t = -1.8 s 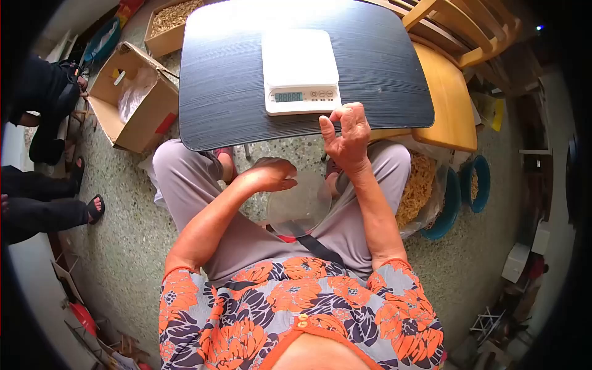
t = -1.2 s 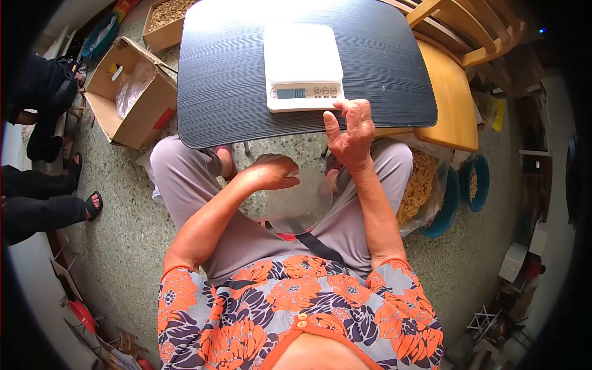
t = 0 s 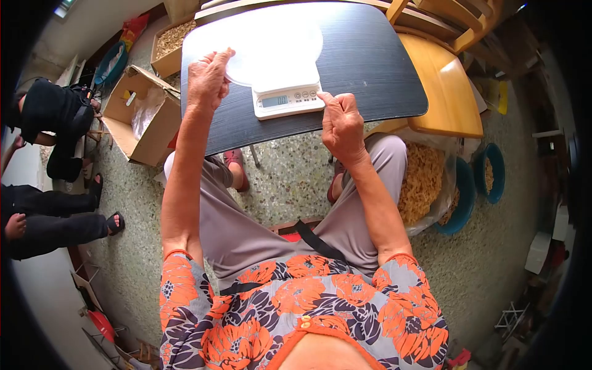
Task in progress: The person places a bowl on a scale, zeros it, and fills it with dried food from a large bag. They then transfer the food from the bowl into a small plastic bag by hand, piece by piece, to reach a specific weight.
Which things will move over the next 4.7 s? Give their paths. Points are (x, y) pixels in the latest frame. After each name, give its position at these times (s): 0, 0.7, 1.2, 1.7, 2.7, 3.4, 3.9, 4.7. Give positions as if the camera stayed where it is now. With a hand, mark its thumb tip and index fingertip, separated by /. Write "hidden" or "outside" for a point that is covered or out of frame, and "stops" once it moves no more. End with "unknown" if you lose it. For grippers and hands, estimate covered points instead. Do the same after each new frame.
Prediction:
left hand: (230, 48)/(234, 56) (268, 131)/(262, 123) (317, 199)/(304, 197) (313, 192)/(301, 191) (287, 187)/(285, 184) (294, 220)/(290, 213) (284, 223)/(283, 213) (289, 225)/(283, 217)
right hand: (329, 108)/(321, 92) (324, 113)/(316, 92) (324, 113)/(312, 92) (331, 103)/(328, 91) (293, 192)/(296, 181) (430, 188)/(434, 186) (406, 188)/(436, 183) (403, 177)/(417, 156)

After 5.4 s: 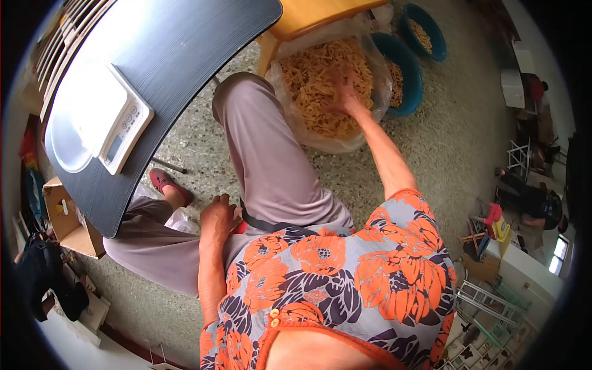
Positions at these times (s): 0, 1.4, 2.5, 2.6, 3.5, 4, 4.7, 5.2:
large handful of dried yellow strips: (340, 85) (350, 72) (359, 14) outside (76, 75) (88, 88) (93, 99) (98, 95)
left hand: (235, 208)/(228, 200) (233, 205)/(225, 201) (231, 199)/(223, 196) (232, 198)/(223, 196) (232, 201)/(224, 200) (232, 204)/(224, 203) (173, 202)/(164, 199) (182, 199)/(174, 198)
right hand: (324, 106)/(331, 70) (349, 77)/(360, 59) (355, 17)/outside outside (62, 92)/(52, 73) (87, 96)/(68, 81) (96, 114)/(73, 84) (76, 82)/(73, 65)

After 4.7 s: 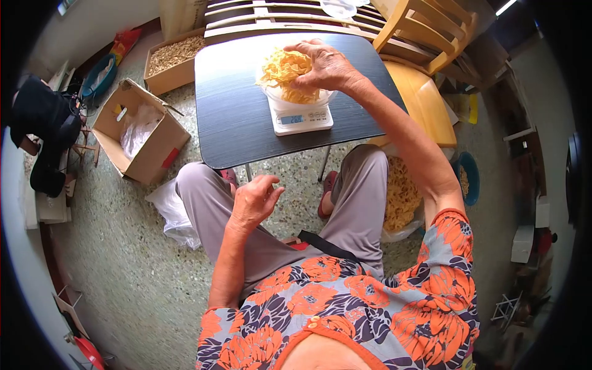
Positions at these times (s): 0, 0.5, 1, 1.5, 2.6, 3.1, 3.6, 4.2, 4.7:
small handful of dried yellow strips: hidden hidden hidden hidden hidden (407, 194) (426, 169) (353, 43) (301, 59)
left hand: (282, 191)/(276, 183) (282, 195)/(275, 191) (280, 213)/(271, 206) (287, 217)/(279, 209) (287, 219)/(279, 210) (293, 216)/(285, 208) (293, 217)/(288, 209) (291, 217)/(281, 211) (293, 220)/(284, 212)
right hand: (294, 86)/(288, 49) (310, 54)/(312, 42) (381, 159)/(387, 169) (393, 188)/(402, 171) (391, 200)/(391, 196) (408, 192)/(409, 192) (435, 167)/(435, 164) (365, 38)/(361, 32) (310, 55)/(308, 46)

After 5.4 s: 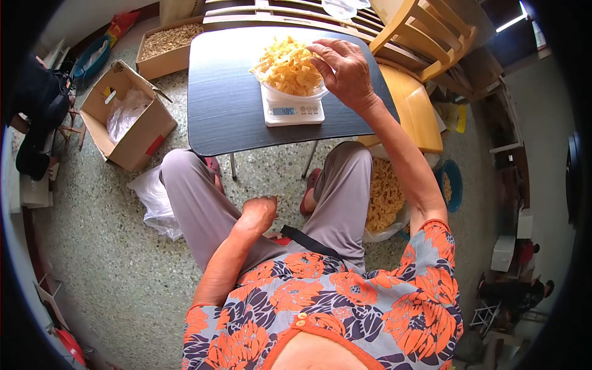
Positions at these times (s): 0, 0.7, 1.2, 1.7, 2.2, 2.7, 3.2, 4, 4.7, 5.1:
pinch of dried yellow strips: hidden hidden hidden hidden (315, 55) (327, 21) (380, 81) hidden hidden hidden
left hand: (278, 216)/(269, 207) (277, 215)/(268, 207) (272, 216)/(264, 211) (279, 214)/(272, 206) (282, 213)/(275, 205) (282, 213)/(274, 205) (279, 213)/(274, 204) (281, 214)/(273, 206) (136, 200)/(136, 203) (185, 217)/(187, 220)
right hand: (313, 60)/(309, 46) (331, 113)/(346, 113) (278, 213)/(276, 210) (336, 91)/(340, 91) (313, 52)/(316, 48) (330, 18)/(335, 19) (388, 77)/(385, 77) (379, 152)/(382, 147) (287, 218)/(287, 208) (282, 221)/(280, 212)

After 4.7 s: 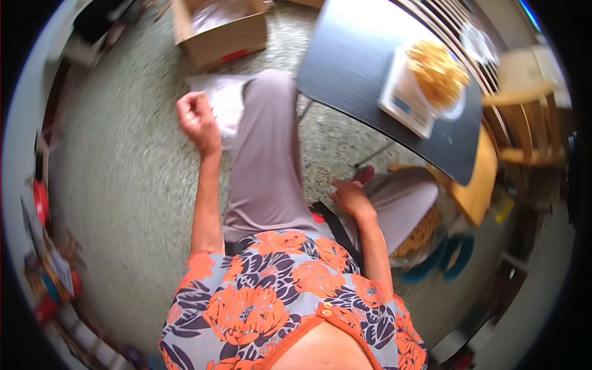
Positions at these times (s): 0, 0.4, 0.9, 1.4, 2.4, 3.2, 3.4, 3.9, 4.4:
small clear zip bag: hidden hidden hidden (208, 107) (189, 138) (329, 168) (353, 182) (357, 159) (354, 166)
translucent sack of plastic bags: (222, 104) (222, 104) (206, 96) (214, 97) (207, 109) stops
left hand: (201, 94)/(200, 97) (226, 137)/(226, 141) (223, 102)/(224, 104) (211, 110)/(212, 112) (172, 139)/(172, 141) (318, 127)/(310, 133) (342, 148)/(334, 151) (367, 162)/(359, 163) (348, 161)/(349, 160)
right hand: (330, 195)/(335, 186) (326, 196)/(328, 186) (323, 193)/(324, 183) (323, 194)/(325, 184) (322, 188)/(324, 183) (362, 163)/(356, 159) (388, 168)/(380, 167) (357, 173)/(364, 180) (366, 172)/(365, 175)

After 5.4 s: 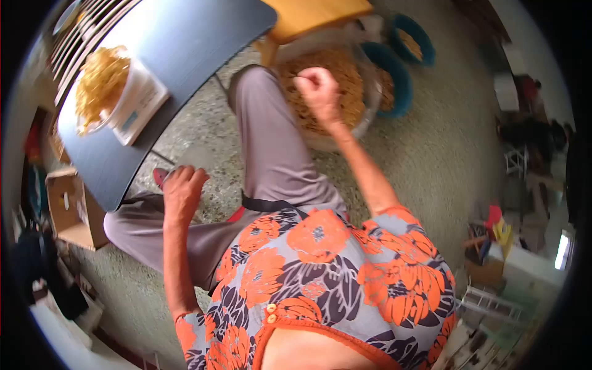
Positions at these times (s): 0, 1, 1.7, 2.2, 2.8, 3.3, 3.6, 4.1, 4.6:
small clear zip bag: (192, 159) (185, 196) (129, 212) (40, 207) (45, 194) (56, 171) (50, 160) (47, 156) (49, 176)
pinch of dried yellow strips: hidden hidden hidden hidden hidden (76, 83) (64, 70) (69, 57) (48, 153)
left hand: (204, 180)/(202, 178) (196, 226)/(189, 219) (104, 258)/(97, 254) (39, 211)/(34, 205) (39, 183)/(35, 177) (48, 175)/(47, 168) (49, 175)/(47, 168) (50, 171)/(46, 167) (49, 176)/(44, 173)
right hand: (301, 78)/(303, 77) (180, 180)/(182, 169) (189, 193)/(187, 184) (85, 71)/(86, 61) (85, 92)/(76, 87) (80, 82)/(80, 71) (68, 65)/(73, 58) (71, 48)/(77, 48) (46, 142)/(48, 136)

